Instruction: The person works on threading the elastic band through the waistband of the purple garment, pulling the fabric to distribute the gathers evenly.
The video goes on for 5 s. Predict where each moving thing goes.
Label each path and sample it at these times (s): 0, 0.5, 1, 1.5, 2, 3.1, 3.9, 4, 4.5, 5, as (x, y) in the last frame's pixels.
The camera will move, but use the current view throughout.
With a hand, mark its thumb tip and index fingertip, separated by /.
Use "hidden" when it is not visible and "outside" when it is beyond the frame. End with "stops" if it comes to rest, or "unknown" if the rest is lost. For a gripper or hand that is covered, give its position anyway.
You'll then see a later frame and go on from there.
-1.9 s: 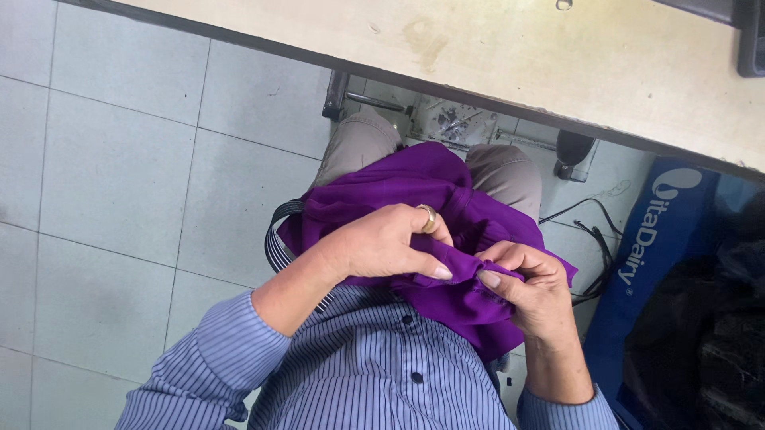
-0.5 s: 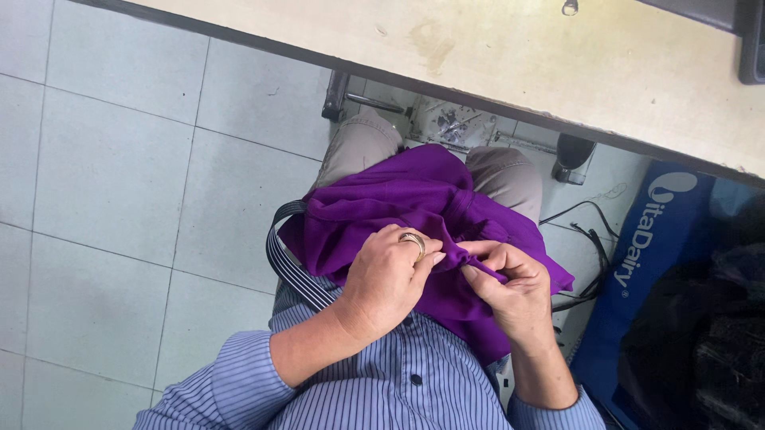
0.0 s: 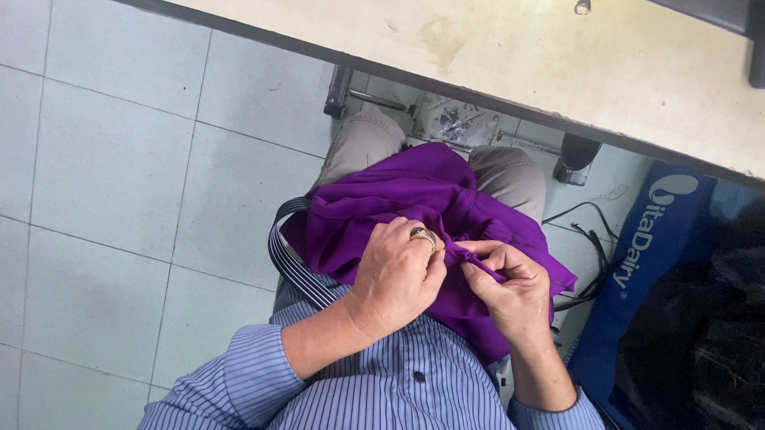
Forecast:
black and white striped elastic band: (281, 254) (282, 255) (283, 252) (281, 250) (277, 239) (278, 240) (295, 238) (296, 244) (292, 238) (293, 235)
left hand: (437, 259)/(434, 263) (440, 258)/(435, 269) (434, 260)/(425, 274) (433, 262)/(423, 279) (426, 266)/(437, 238) (436, 294)/(443, 272) (440, 253)/(438, 231) (448, 274)/(448, 243) (450, 274)/(447, 265) (456, 248)/(448, 242)
right hand: (462, 271)/(475, 283) (461, 277)/(478, 286) (453, 281)/(457, 275) (449, 279)/(453, 251) (452, 283)/(456, 271) (452, 298)/(454, 271) (461, 285)/(458, 275) (461, 283)/(457, 274) (459, 283)/(464, 260) (500, 274)/(495, 275)

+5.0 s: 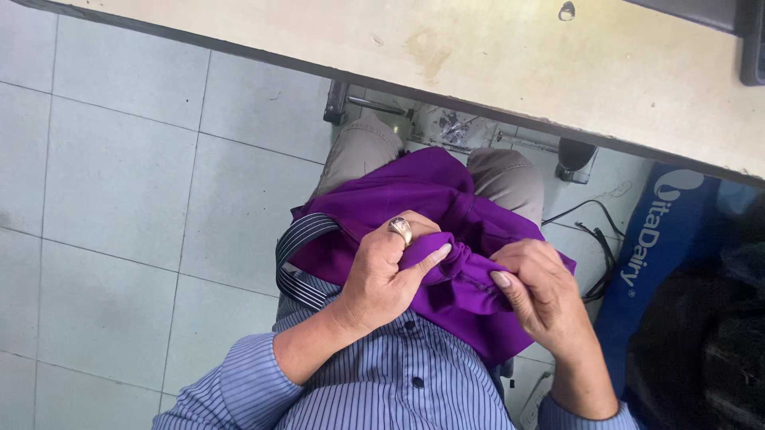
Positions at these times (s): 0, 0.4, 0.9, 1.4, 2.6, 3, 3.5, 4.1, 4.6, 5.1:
purple garment: (436, 240) (437, 240) (441, 237) (443, 236) (437, 247) (432, 247) (466, 243) (469, 236) (475, 256) (475, 251)
black and white striped elastic band: (288, 247) (289, 248) (290, 247) (288, 246) (278, 245) (274, 246) (344, 197) (350, 194) (383, 207) (433, 237)
left hand: (448, 255)/(441, 250) (455, 259)/(456, 260) (461, 259)/(458, 260) (454, 260)/(449, 259) (415, 320)/(373, 324) (416, 318)/(385, 323) (433, 309)/(396, 323) (433, 318)/(400, 336) (378, 345)/(347, 362) (398, 298)/(364, 313)
right hand: (495, 280)/(490, 280) (462, 279)/(467, 278) (458, 295)/(468, 268) (464, 293)/(465, 270) (527, 244)/(523, 237) (465, 271)/(475, 281) (640, 236)/(631, 254) (449, 287)/(467, 308) (610, 222)/(621, 255) (526, 238)/(558, 262)

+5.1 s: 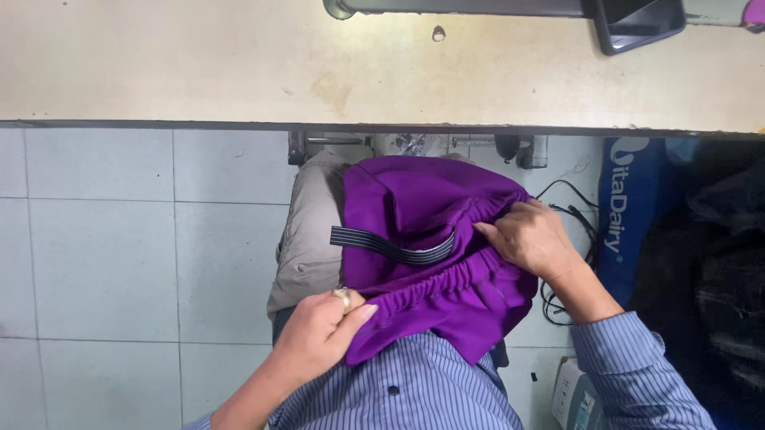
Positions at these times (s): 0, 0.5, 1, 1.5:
black and white striped elastic band: (392, 250) (381, 237) (369, 231) (405, 221)
left hand: (368, 313)/(339, 336) (380, 321)/(341, 346) (392, 308)/(371, 327) (337, 314)/(324, 332)
right hand: (480, 231)/(515, 246) (449, 255)/(475, 280) (395, 269)/(388, 283) (531, 227)/(556, 256)

